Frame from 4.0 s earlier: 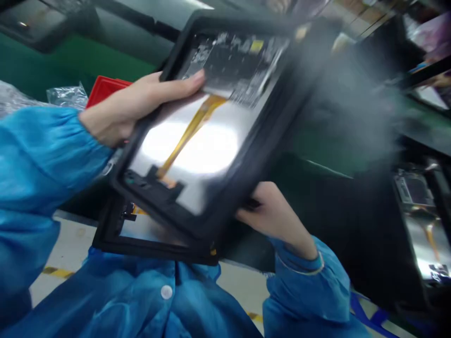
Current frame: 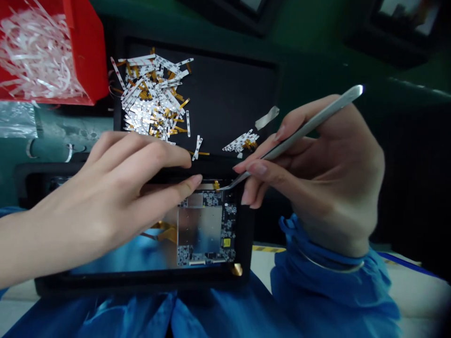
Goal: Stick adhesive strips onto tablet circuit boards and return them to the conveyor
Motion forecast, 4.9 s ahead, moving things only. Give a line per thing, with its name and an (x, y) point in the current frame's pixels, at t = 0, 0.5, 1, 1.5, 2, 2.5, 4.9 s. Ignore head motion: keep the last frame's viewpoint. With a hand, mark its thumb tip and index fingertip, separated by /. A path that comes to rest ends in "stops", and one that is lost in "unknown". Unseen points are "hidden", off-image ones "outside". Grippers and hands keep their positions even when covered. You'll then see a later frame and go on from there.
metal tweezers: (292, 139) (303, 147) (304, 154) (305, 161) (302, 149) (301, 143) hidden
left hand: (176, 196)/(195, 181) (170, 219)/(210, 201) (175, 223)/(212, 200) (174, 221)/(210, 203) (180, 224)/(211, 199) (169, 218)/(207, 199) unknown
right hand: (241, 165)/(287, 141) (246, 166)/(293, 151) (248, 165)/(292, 156) (239, 180)/(288, 156) (239, 169)/(291, 152) (244, 160)/(282, 148) unknown

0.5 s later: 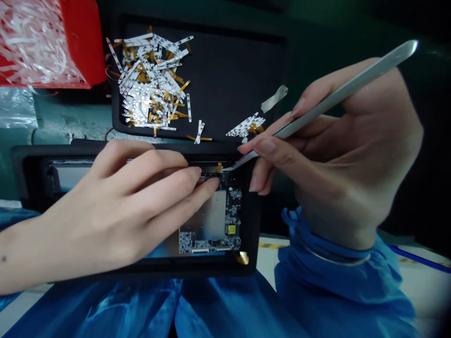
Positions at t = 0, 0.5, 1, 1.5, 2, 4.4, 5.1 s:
metal tweezers: (321, 108) (320, 117) (323, 120) (319, 108) (317, 104) hidden hidden
left hand: (170, 202)/(212, 183) (175, 208)/(214, 182) (174, 206)/(212, 186) (180, 208)/(213, 182) (169, 202)/(208, 181) unknown
right hand: (251, 141)/(307, 115) (254, 139)/(306, 124) (243, 152)/(301, 122) (243, 141)/(304, 118) (249, 135)/(294, 114) unknown

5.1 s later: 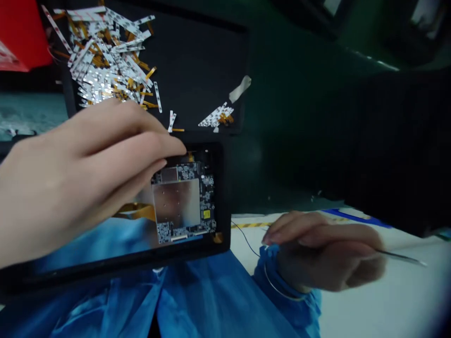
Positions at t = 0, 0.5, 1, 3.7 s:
open tablet in black tray: (113, 214) (102, 203) (106, 204) (106, 204)
metal tweezers: (373, 251) (247, 275) (240, 279) (212, 259)
left hand: (152, 168)/(181, 150) (207, 233)/(203, 212) (191, 234)/(178, 220) (176, 252)/(191, 246)
right hand: (335, 239)/(293, 235) (215, 248)/(223, 253) (216, 239)/(212, 250) (212, 241)/(206, 238)

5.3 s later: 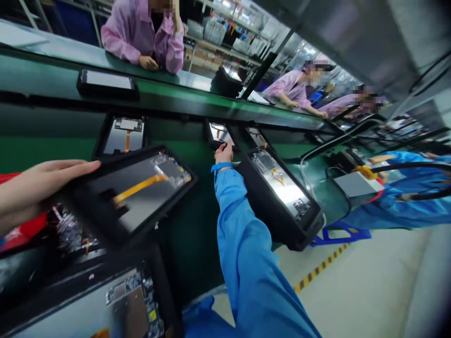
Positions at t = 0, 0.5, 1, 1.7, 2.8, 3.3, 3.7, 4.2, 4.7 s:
open tablet in black tray: (221, 134) (202, 111) (43, 335) outside stops
metal tweezers: hidden hidden hidden hidden (153, 255) (153, 242) (153, 232) (153, 220) (157, 217)
white adhesive strip with orange tab: hidden hidden hidden (101, 225) (128, 259) (125, 259) (132, 256) stops
right hand: (220, 132)/(217, 136) (204, 132)/(208, 144) unknown

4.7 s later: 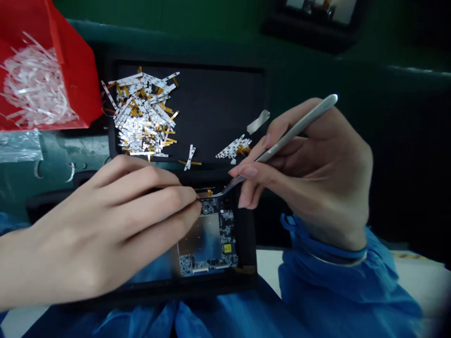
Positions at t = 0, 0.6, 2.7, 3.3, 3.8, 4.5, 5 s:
open tablet in black tray: (148, 244) (148, 244) (149, 241) (144, 255) (142, 255) (139, 256) (138, 279)
metal tweezers: (278, 146) (280, 144) (315, 289) (280, 303) (287, 315) (274, 312) (274, 307)
left hand: (173, 228)/(197, 215) (172, 231)/(200, 214) (164, 217)/(212, 216) (182, 200)/(198, 184) unknown
right hand: (235, 166)/(274, 147) (236, 165)/(273, 147) (275, 259)/(277, 270) (249, 267)/(259, 277) (248, 272)/(258, 290) (243, 266)/(250, 275) (239, 268)/(249, 268)

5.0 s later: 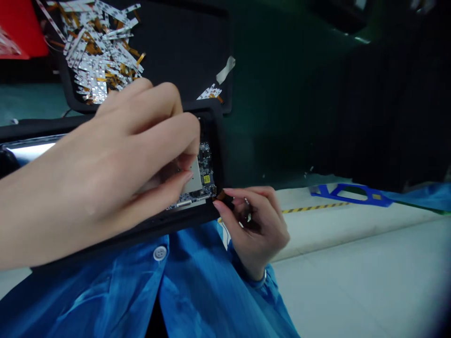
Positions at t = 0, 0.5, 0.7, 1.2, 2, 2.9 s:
metal tweezers: (247, 216) (233, 234) (221, 236) (217, 228) (216, 222) (207, 220)
left hand: (194, 167)/(179, 171) (181, 182)/(173, 179) (183, 181)/(177, 184) (186, 190)/(187, 189) (185, 189)/(188, 195) (179, 198)/(195, 198)
right hand: (218, 200)/(226, 192) (216, 206)/(212, 209) (218, 213)/(209, 211) (214, 212)/(208, 207) (208, 206)/(206, 205) (206, 207)/(205, 202)

